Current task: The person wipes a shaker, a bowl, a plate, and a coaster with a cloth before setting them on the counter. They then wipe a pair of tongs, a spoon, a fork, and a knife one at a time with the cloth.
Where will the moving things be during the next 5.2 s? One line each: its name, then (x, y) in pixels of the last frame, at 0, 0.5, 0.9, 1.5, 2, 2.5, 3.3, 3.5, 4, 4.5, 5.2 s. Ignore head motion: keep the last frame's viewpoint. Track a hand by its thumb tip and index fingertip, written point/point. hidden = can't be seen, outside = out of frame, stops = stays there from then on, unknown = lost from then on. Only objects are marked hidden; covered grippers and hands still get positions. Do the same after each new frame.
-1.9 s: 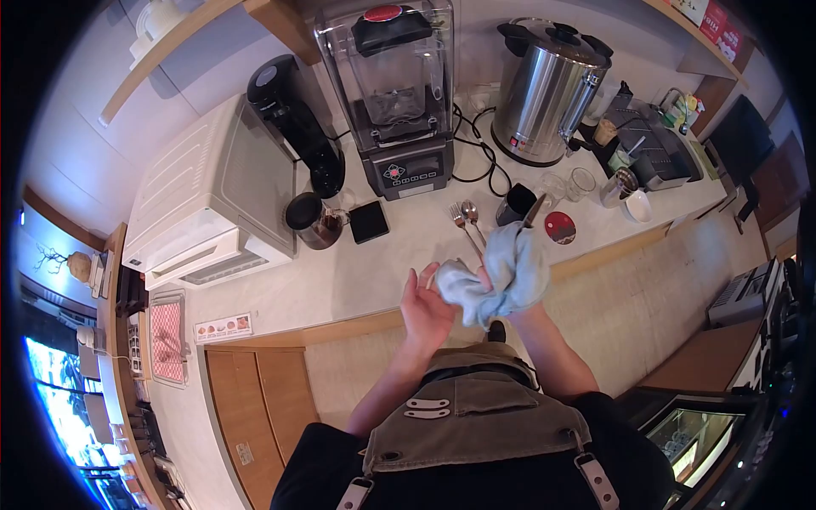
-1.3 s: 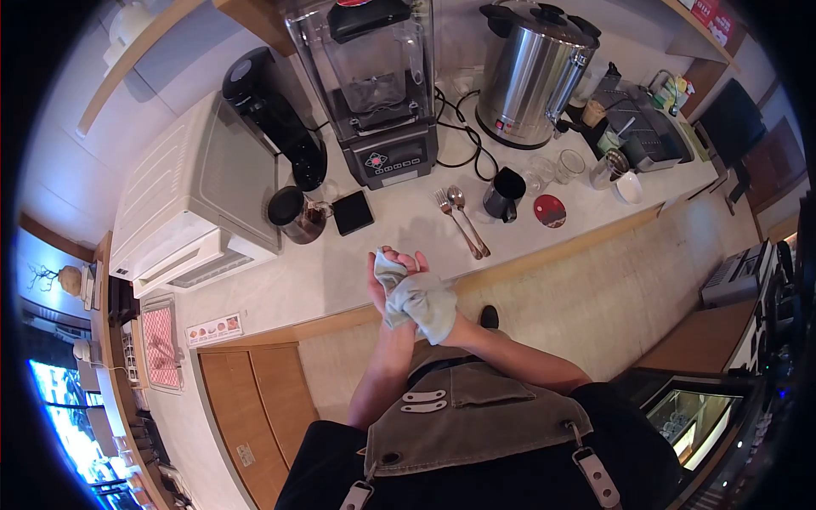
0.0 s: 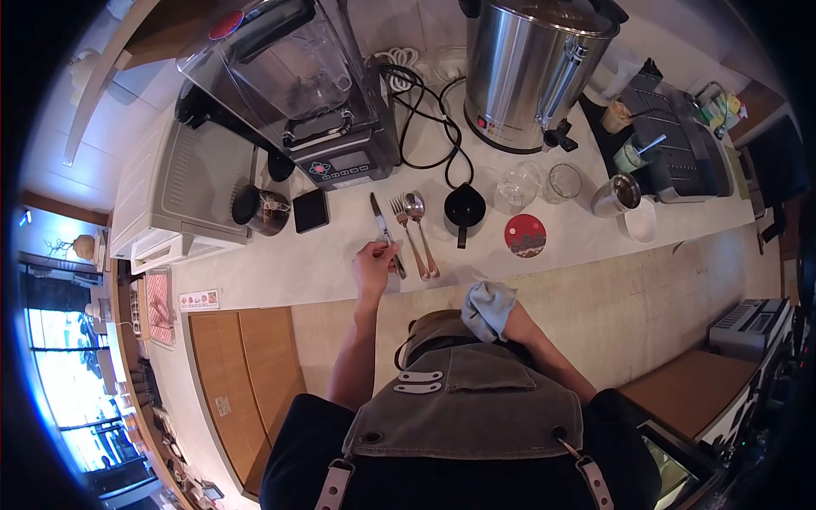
light blue cloth: (487, 310) (525, 299) (515, 315) (387, 278) (341, 294) (333, 284) (369, 290) (357, 298) (347, 292) (348, 278) (340, 298)
metal table knife: (386, 235) (377, 221) stops
metal spoon: (423, 233) (423, 233) (420, 228) (348, 288) (319, 300) (311, 301) (330, 295) (324, 294) (306, 287) (297, 295) (303, 284)
left hand: (395, 244)/(392, 248) (428, 234)/(417, 237) (423, 224)/(418, 226) (329, 295)/(347, 306) (303, 317)/(315, 315) (300, 323)/(304, 318) (327, 320)/(333, 314) (319, 316)/(329, 311) (307, 309)/(324, 312) (299, 316)/(317, 321) (299, 298)/(317, 295)
right hand: (476, 302)/(475, 304) (512, 295)/(513, 295) (504, 307)/(505, 306) (366, 295)/(365, 267) (316, 289)/(320, 266) (317, 287)/(308, 272) (331, 289)/(343, 266) (320, 294)/(332, 269) (311, 291)/(321, 260) (306, 270)/(309, 240) (306, 291)/(315, 269)

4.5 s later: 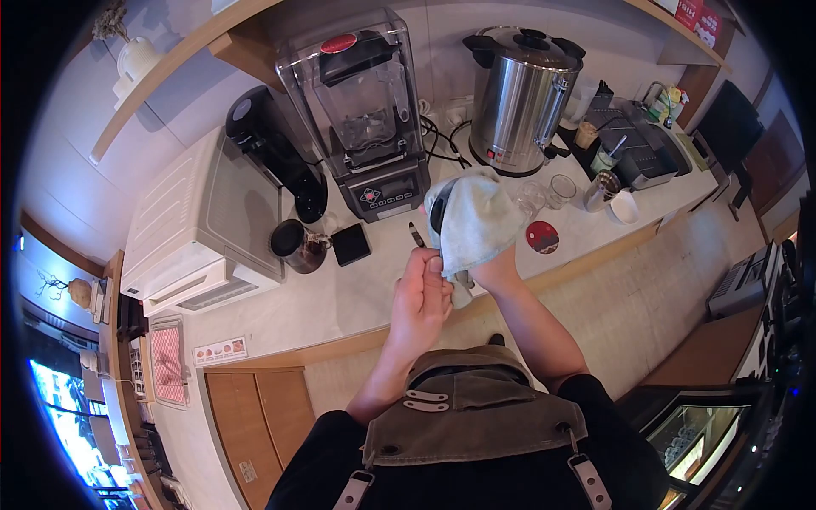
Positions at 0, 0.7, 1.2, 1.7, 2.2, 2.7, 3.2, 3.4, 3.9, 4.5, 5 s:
light blue cloth: (478, 222) (468, 245) (477, 238) (483, 225) (468, 243) (484, 256) (528, 276) (553, 294) (594, 272) (650, 269) (716, 290)
metal spoon: (436, 242) (439, 234) (442, 228) (442, 230) (435, 224) (434, 209) (425, 239) (433, 250) (439, 253) (450, 258) (450, 258)
left hand: (438, 263)/(448, 270) (431, 251)/(444, 250) (438, 245)/(452, 251) (441, 249)/(454, 256) (431, 242)/(444, 248) (425, 222)/(443, 231) (426, 240)/(431, 245) (431, 248)/(433, 252) (443, 249)/(437, 252) (638, 263)/(634, 241) (715, 258)/(709, 253)
right hand: (438, 225)/(442, 199) (436, 245)/(442, 226) (445, 237)/(450, 216) (445, 237)/(460, 203) (439, 242)/(445, 223) (464, 245)/(469, 226) (516, 271)/(517, 261) (543, 288)/(543, 280) (587, 271)/(586, 264) (643, 272)/(640, 253) (735, 295)/(724, 282)

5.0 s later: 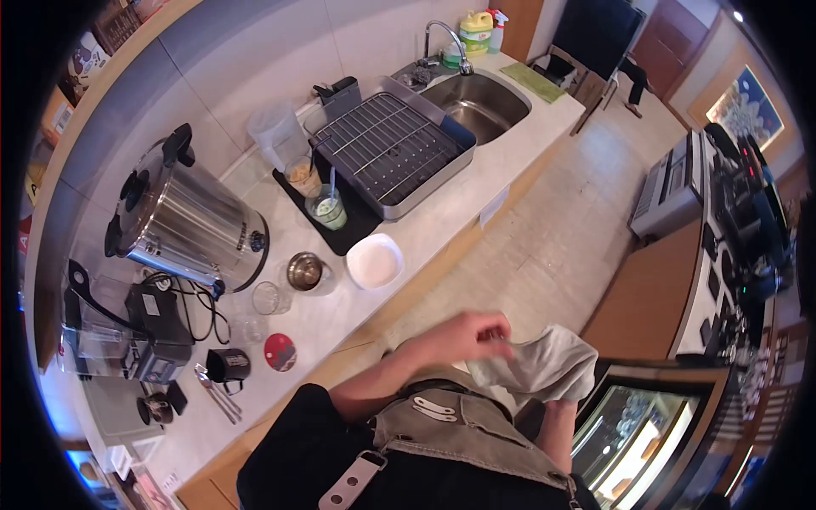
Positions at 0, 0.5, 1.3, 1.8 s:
light blue cloth: (542, 366) (578, 250) (620, 145) (688, 151)
left hand: (504, 346)/(497, 333) (450, 157)/(445, 153) (518, 34)/(513, 32) (638, 100)/(637, 101)
right hand: (587, 366)/(566, 339) (614, 247)/(593, 238) (635, 148)/(620, 144) (687, 147)/(682, 144)

